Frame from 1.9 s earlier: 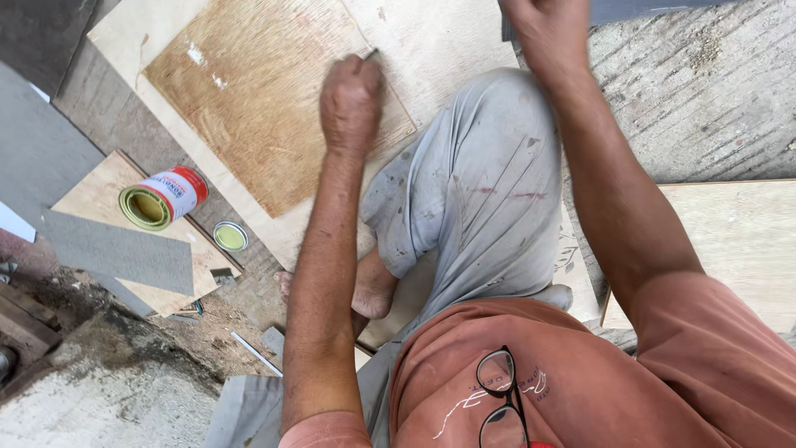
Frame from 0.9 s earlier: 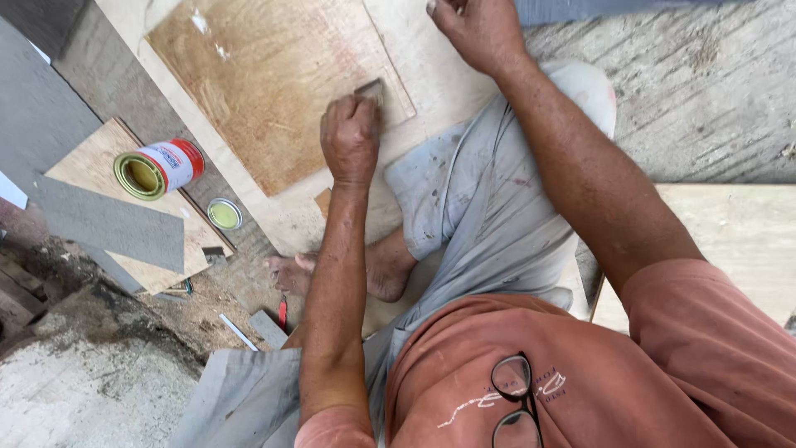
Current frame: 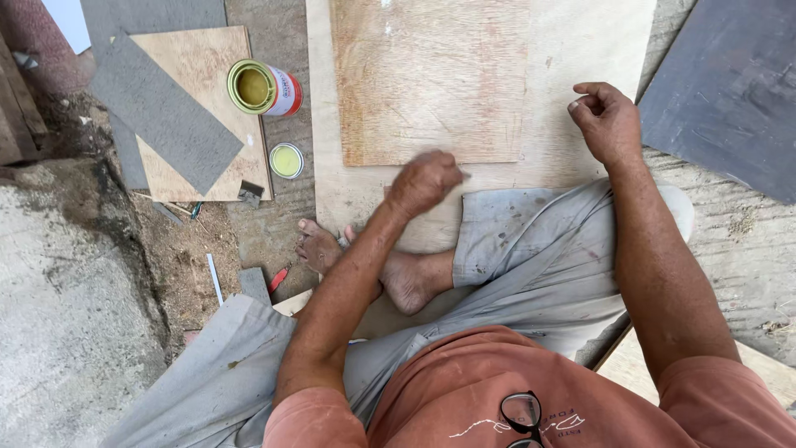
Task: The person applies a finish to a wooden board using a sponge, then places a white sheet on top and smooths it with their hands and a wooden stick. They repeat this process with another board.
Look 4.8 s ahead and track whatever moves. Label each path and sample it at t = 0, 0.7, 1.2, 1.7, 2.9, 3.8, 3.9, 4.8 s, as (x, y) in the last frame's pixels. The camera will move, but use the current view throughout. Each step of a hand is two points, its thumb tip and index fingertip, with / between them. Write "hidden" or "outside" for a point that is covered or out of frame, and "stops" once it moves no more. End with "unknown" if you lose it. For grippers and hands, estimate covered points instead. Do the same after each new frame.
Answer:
small tan glue spreader: (463, 174) (381, 181) (430, 191) (371, 163) (183, 98) (205, 96) (208, 96) (258, 89)
round glue can lid: (286, 161) (286, 161) (286, 161) (286, 161) (265, 108) (267, 72) (267, 71) (253, 85)
left hand: (467, 171)/(460, 182) (374, 175)/(376, 176) (421, 173)/(421, 175) (365, 171)/(363, 180) (175, 108)/(182, 110) (196, 101)/(202, 105) (200, 103)/(205, 103) (247, 90)/(250, 93)
right hand: (573, 107)/(578, 91) (578, 103)/(581, 87) (579, 101)/(583, 85) (581, 95)/(588, 81) (276, 130)/(251, 80) (294, 98)/(288, 79) (290, 98)/(283, 77) (529, 67)/(542, 42)

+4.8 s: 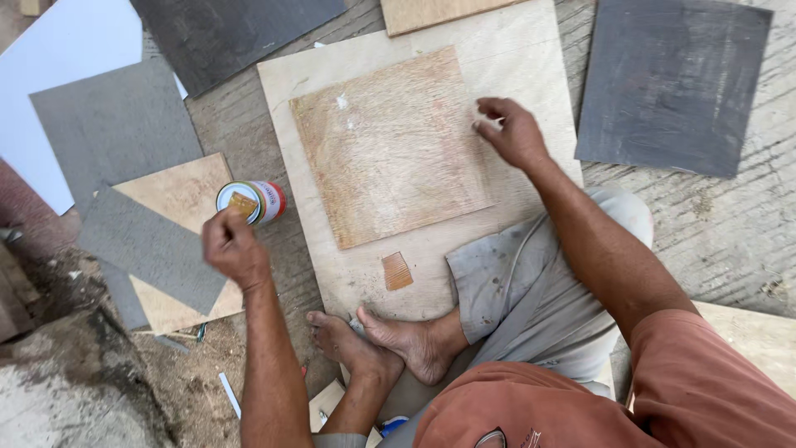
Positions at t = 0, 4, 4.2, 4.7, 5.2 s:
small tan glue spreader: (243, 205) (221, 202) stops
golden plywood board: (442, 12) outside outside (449, 63) (449, 63)
white laminate sheet with dark back: (234, 31) (234, 31) (234, 31) (219, 8) (232, 8)
left hand: (233, 208)/(236, 210) outside (379, 40)/(339, 36) (172, 38)/(174, 58) (148, 51)/(162, 64)

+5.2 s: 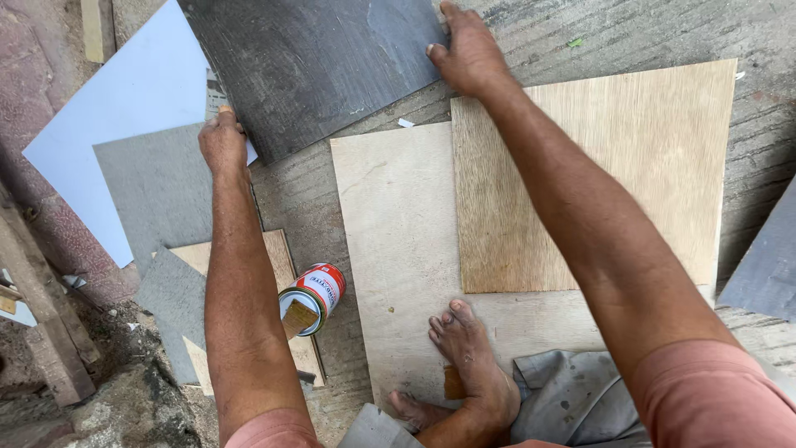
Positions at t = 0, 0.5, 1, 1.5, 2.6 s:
white laminate sheet with dark back: (321, 60) outside (632, 236) (610, 186) (591, 176)
left hand: (224, 102)/(238, 113) (83, 44)/(79, 24) (400, 152)/(409, 131) (433, 163)/(428, 155) (450, 173)/(444, 161)
right hand: (424, 46)/outside outside outside (725, 162)/(721, 147) (728, 148)/(725, 134)

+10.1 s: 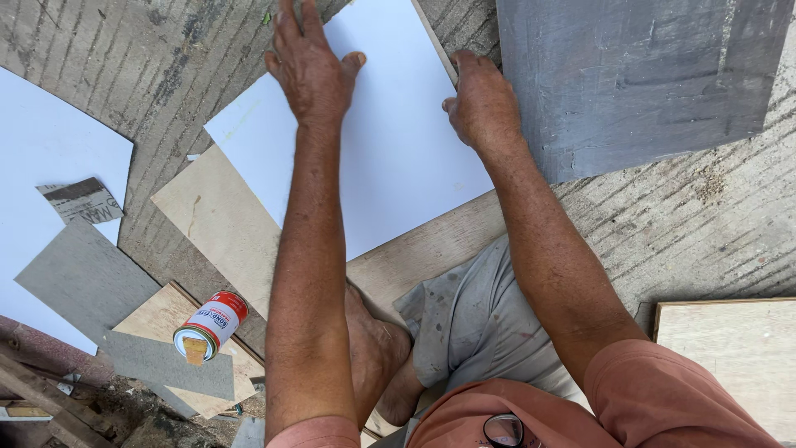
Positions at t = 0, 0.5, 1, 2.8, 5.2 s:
white laminate sheet with dark back: (363, 131) (357, 147) (345, 142) stops
left hand: (362, 60)/(316, 8) (362, 111)/(313, 70) (286, 134)/(228, 126) (450, 135)/(392, 92) (322, 101)/(286, 78)
right hand: (445, 106)/(460, 63) (464, 102)/(479, 45) (459, 97)/(472, 38) unknown

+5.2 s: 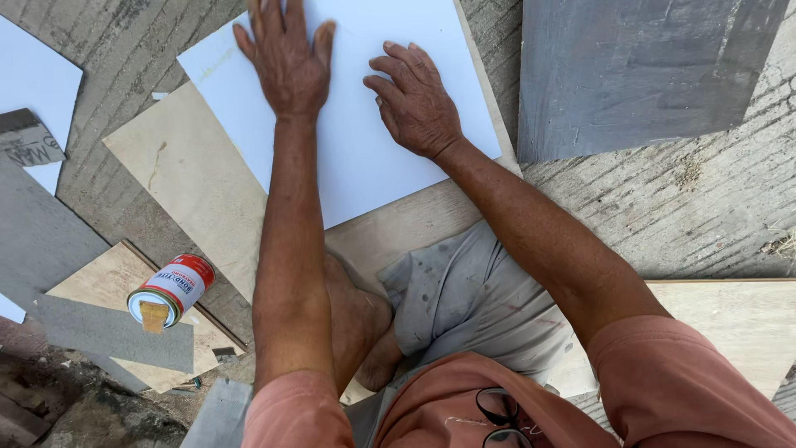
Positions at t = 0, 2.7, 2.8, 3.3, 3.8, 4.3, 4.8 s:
left hand: (318, 45)/(280, 12) (321, 160)/(285, 137) (321, 159)/(285, 137) (318, 155)/(287, 133) (396, 38)/outside (404, 55)/(404, 16) (403, 52)/(400, 19)
right hand: (379, 95)/(367, 77) (340, 54)/outside (341, 108)/(316, 38) (361, 122)/(350, 51) (468, 28)/outside (458, 32)/outside (470, 21)/outside

